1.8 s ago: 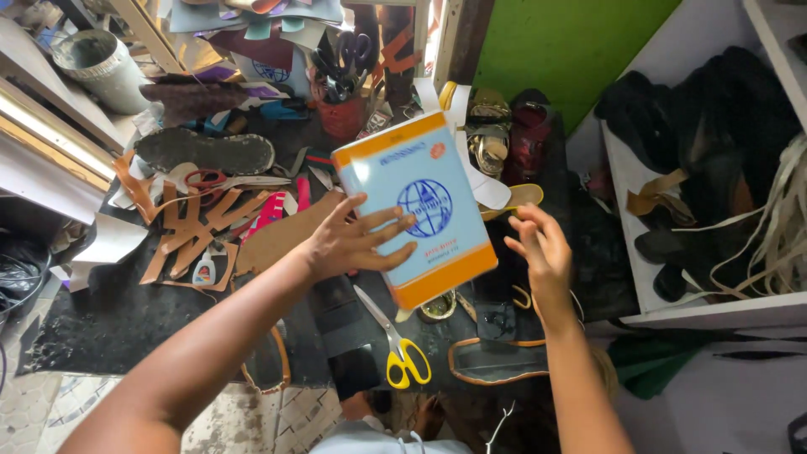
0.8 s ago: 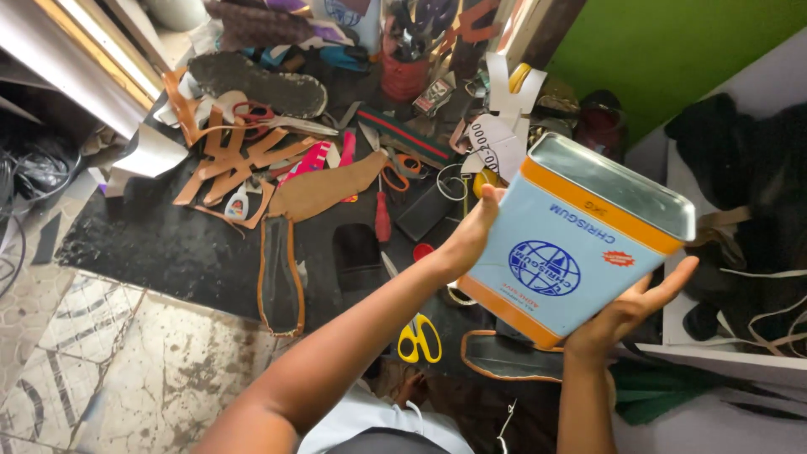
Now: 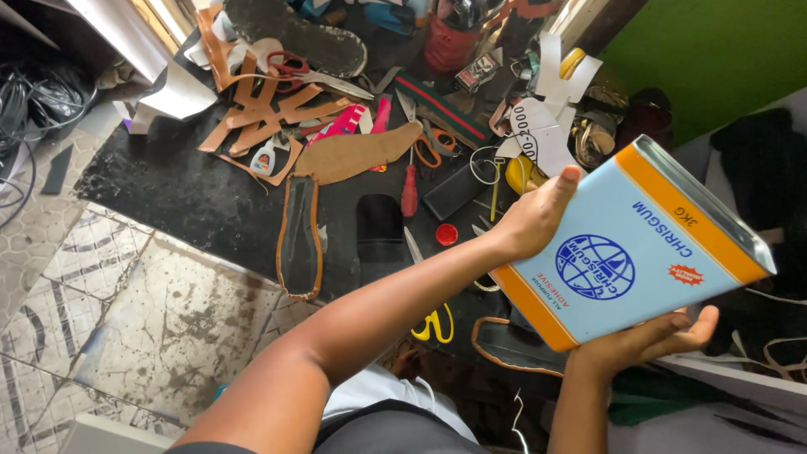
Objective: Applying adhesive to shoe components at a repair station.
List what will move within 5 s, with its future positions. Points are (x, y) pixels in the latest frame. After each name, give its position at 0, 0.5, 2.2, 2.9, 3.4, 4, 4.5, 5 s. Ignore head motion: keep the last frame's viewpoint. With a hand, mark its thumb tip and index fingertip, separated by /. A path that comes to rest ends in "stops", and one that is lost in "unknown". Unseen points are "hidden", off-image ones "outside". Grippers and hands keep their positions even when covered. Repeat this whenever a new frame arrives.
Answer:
blue and orange adhesive can: (624, 246) (630, 252) (671, 236) (698, 196) (719, 207) (709, 187) (613, 240) (560, 250)
left hand: (570, 171)/(580, 189) (586, 185)/(594, 197) (677, 225)/(637, 167) (680, 110)/(636, 96) (715, 125)/(683, 130) (698, 143)/(660, 119) (572, 230)/(553, 192) (514, 226)/(508, 203)
right hand: (685, 321)/(706, 304) (698, 336)/(707, 310) (791, 287)/(755, 222) unknown

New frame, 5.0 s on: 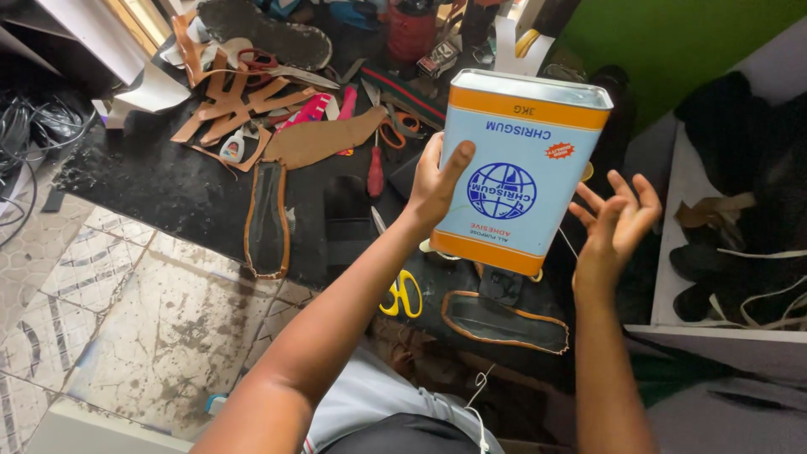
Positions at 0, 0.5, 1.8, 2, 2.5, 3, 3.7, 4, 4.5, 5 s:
blue and orange adhesive can: (517, 174) (486, 148) (496, 135) (494, 135) (472, 143) (445, 136) (431, 139) (428, 139) stops
left hand: (468, 147)/(468, 139) (429, 125)/(460, 121) (425, 117)/(468, 118) (421, 118)/(463, 116) (402, 132)/(445, 125) (381, 129)/(421, 118) (367, 139)/(401, 127) (365, 137)/(398, 126) stops
right hand: (620, 202)/(635, 176) (534, 301)/(518, 305) (451, 278)/(471, 279) (447, 289)/(480, 290) (463, 289)/(471, 301) (472, 288)/(479, 300) (441, 281)/(458, 291) (453, 290)/(453, 284) (452, 285)/(453, 283) (480, 260)/(499, 278)

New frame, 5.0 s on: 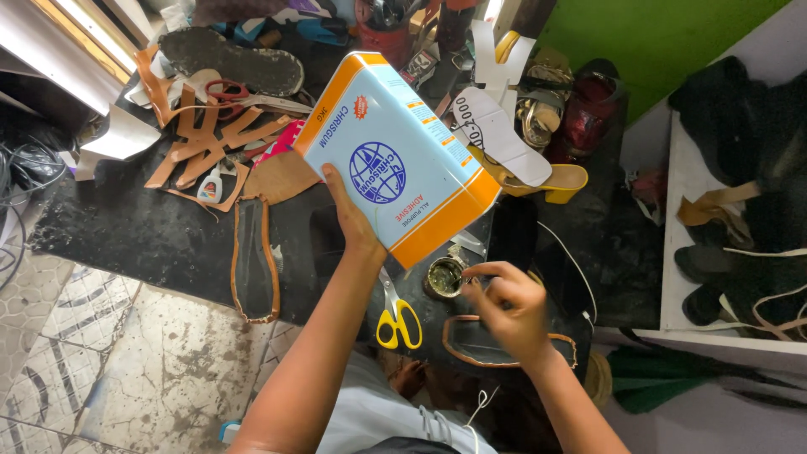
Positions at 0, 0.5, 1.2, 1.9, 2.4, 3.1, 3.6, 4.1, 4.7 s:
blue and orange adhesive can: (395, 160) (400, 163) (409, 165) (436, 168) (448, 178) (401, 155) (388, 152) (388, 151) (383, 137)
left hand: (327, 170)/(362, 147) (331, 172)/(368, 148) (338, 171)/(376, 147) (354, 162)/(400, 141) (364, 169)/(410, 148) (326, 168)/(369, 142) (320, 168)/(352, 145) (319, 169)/(346, 146) (311, 166)/(349, 137)
right hand: (464, 291)/(487, 307) (543, 272)/(523, 315) (439, 295)/(446, 292) (427, 328)/(459, 314) (456, 346)/(462, 348) (453, 322)/(451, 318) (455, 315)/(466, 325) (439, 310)/(470, 320) (432, 302)/(448, 305)

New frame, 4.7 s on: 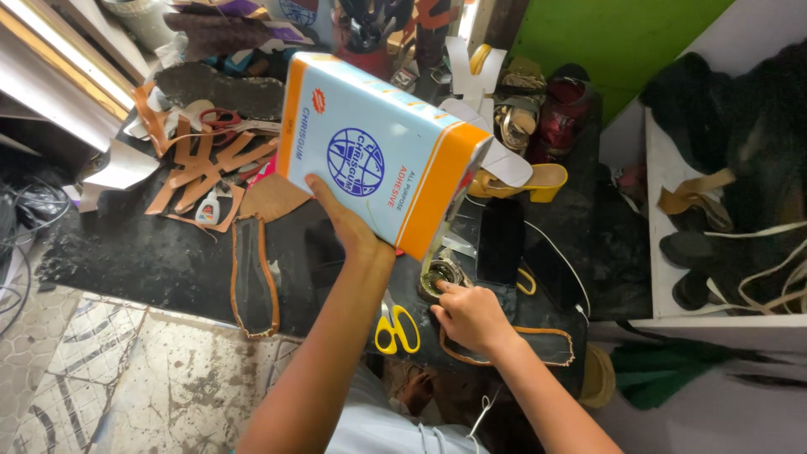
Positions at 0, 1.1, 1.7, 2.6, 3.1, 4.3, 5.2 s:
blue and orange adhesive can: (378, 154) (261, 114) (253, 112) (247, 105) stops
small round glue tin: (441, 277) (441, 277) (441, 277) (441, 277) (454, 270) (453, 259) (451, 255)
left hand: (311, 185)/(346, 157) (248, 162)/(281, 142) (245, 160)/(299, 156) (423, 300)/(441, 240) (454, 293)/(444, 230) (447, 281)/(445, 220) (445, 276)/(439, 217)
right hand: (434, 312)/(450, 314) (442, 302)/(449, 310) (447, 300)/(455, 309) (447, 302)/(453, 310) (454, 313)/(463, 321) (475, 322)/(489, 325) (476, 299)/(485, 320)

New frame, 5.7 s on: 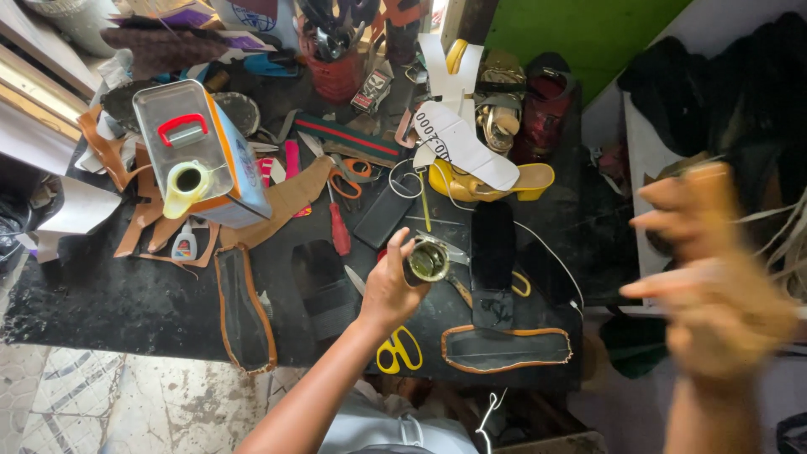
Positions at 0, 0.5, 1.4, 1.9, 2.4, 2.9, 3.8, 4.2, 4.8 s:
small round glue tin: (427, 261) (422, 260) (396, 262) stops
black insole: (493, 265) (493, 265) (476, 266) (471, 263) (485, 283) (461, 267) (438, 267) (433, 259) (428, 263)
left hand: (431, 283)/(407, 230) (431, 282)/(402, 230) (463, 272)/(447, 258) (463, 245)/(449, 264) (472, 254)/(502, 255) (407, 229)/(485, 229) (385, 235)/(461, 230) (382, 251)/(422, 212) (367, 251)/(426, 213)

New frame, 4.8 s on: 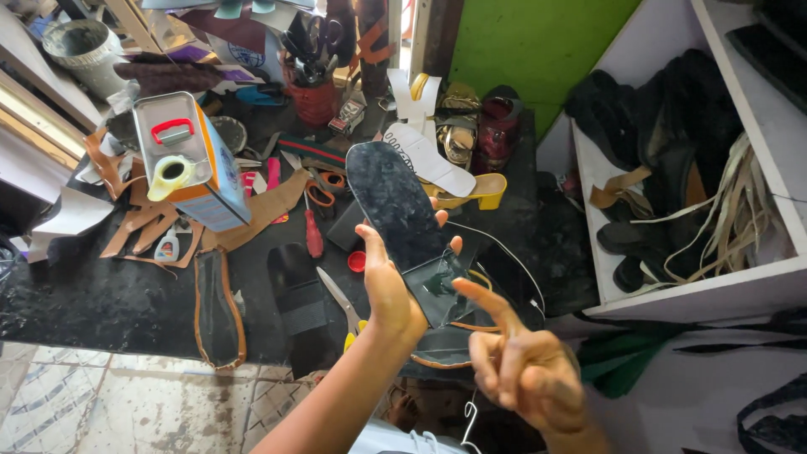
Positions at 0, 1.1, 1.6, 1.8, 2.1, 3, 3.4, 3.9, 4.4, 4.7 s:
black insole: (407, 233) (406, 236) (447, 260) (457, 275) (451, 273) (450, 281) stops
red screw cap: (357, 261) (357, 261) (357, 261) (357, 261) (357, 261) (357, 261) (358, 271) (142, 173) (152, 178) (157, 178)
left hand: (356, 224)/(404, 195) (353, 222)/(415, 199) (420, 235)/(440, 231) (439, 251)/(447, 246) (436, 248)/(443, 243) (350, 291)/(361, 257) (359, 284)/(356, 262) (171, 189)/(137, 178) (170, 191)/(151, 176) (160, 184)/(154, 175)
right hand: (540, 373)/(508, 398) (586, 302)/(582, 301) unknown

